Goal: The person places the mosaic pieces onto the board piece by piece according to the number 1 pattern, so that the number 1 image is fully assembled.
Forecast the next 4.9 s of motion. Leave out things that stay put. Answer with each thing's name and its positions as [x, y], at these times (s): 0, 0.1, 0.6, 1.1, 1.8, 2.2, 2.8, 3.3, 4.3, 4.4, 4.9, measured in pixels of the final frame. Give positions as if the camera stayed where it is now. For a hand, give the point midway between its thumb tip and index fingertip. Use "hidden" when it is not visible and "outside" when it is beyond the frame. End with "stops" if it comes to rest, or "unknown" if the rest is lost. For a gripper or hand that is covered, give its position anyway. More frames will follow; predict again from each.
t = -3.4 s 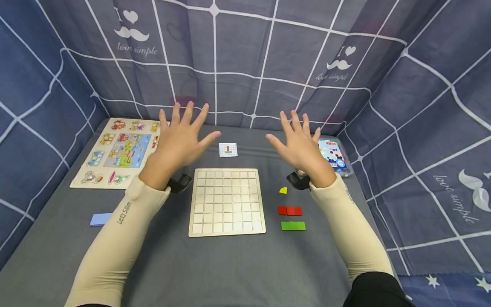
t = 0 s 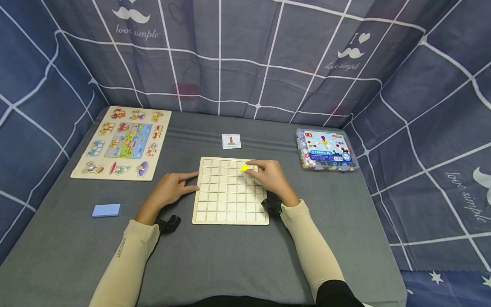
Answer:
yellow quarter-circle mosaic piece: [245, 168] [241, 167] [227, 168] [223, 170] stops
right hand: [243, 168] [239, 167] [225, 168] [221, 170] [222, 171] [223, 172] [239, 170] [276, 179] [305, 204] [305, 205] [304, 208]

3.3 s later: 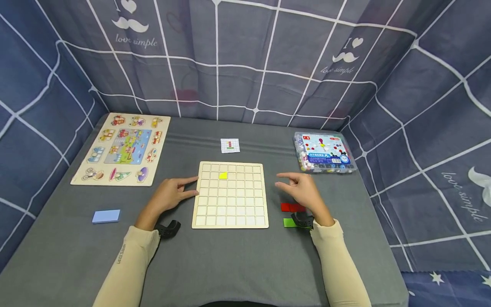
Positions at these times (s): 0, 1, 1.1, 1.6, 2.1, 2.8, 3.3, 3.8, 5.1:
red square mosaic tile: [301, 208] [301, 208] [301, 208] [301, 208] [301, 208] [305, 204] [301, 195] [288, 183] [244, 175]
right hand: [275, 181] [304, 206] [303, 207] [303, 210] [304, 210] [307, 207] [303, 199] [290, 186] [244, 177]

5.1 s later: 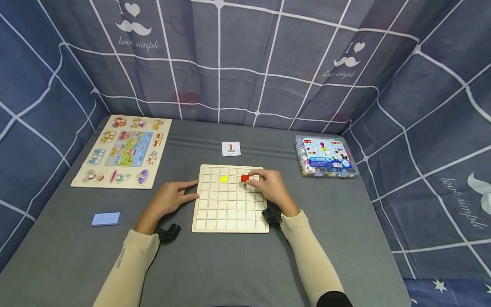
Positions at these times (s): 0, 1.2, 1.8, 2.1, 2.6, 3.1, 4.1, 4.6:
red square mosaic tile: [245, 178] [232, 179] stops
right hand: [245, 180] [232, 179] [232, 180] [232, 180] [236, 181] [252, 190] [297, 214] [296, 214]

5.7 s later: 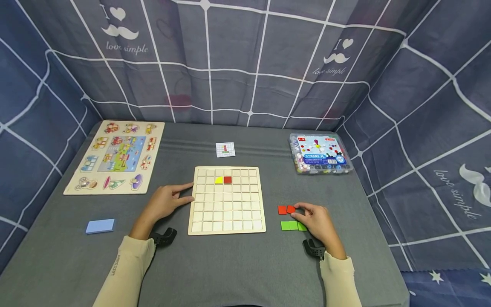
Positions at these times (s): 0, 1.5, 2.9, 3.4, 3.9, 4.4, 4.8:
red square mosaic tile: [291, 209] [258, 192] [230, 188] stops
right hand: [292, 213] [258, 194] [229, 190] stops

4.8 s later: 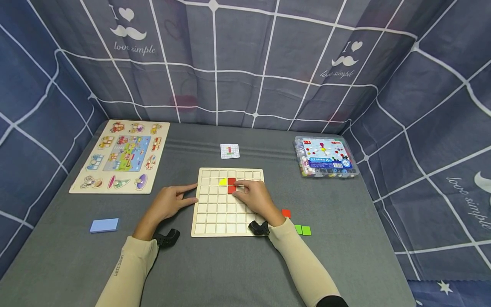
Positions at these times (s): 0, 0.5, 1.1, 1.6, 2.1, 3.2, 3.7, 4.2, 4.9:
red square mosaic tile: [286, 213] [286, 213] [286, 213] [286, 213] [286, 213] [286, 214] [286, 213] [284, 210] [275, 198]
right hand: [231, 190] [237, 187] [247, 190] [261, 197] [286, 202] [286, 217] [287, 217] [285, 214] [274, 202]

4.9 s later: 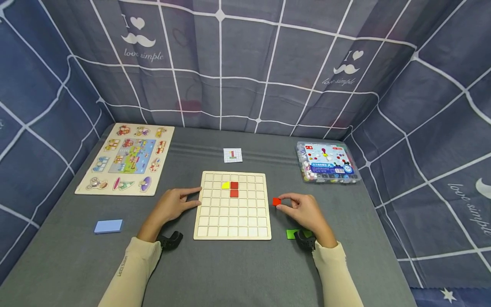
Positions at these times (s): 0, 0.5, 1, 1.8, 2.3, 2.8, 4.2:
red square mosaic tile: [277, 201] [265, 199] [254, 199] [243, 199] [238, 200] [235, 201] [234, 202]
right hand: [276, 206] [264, 203] [253, 202] [240, 202] [236, 203] stops

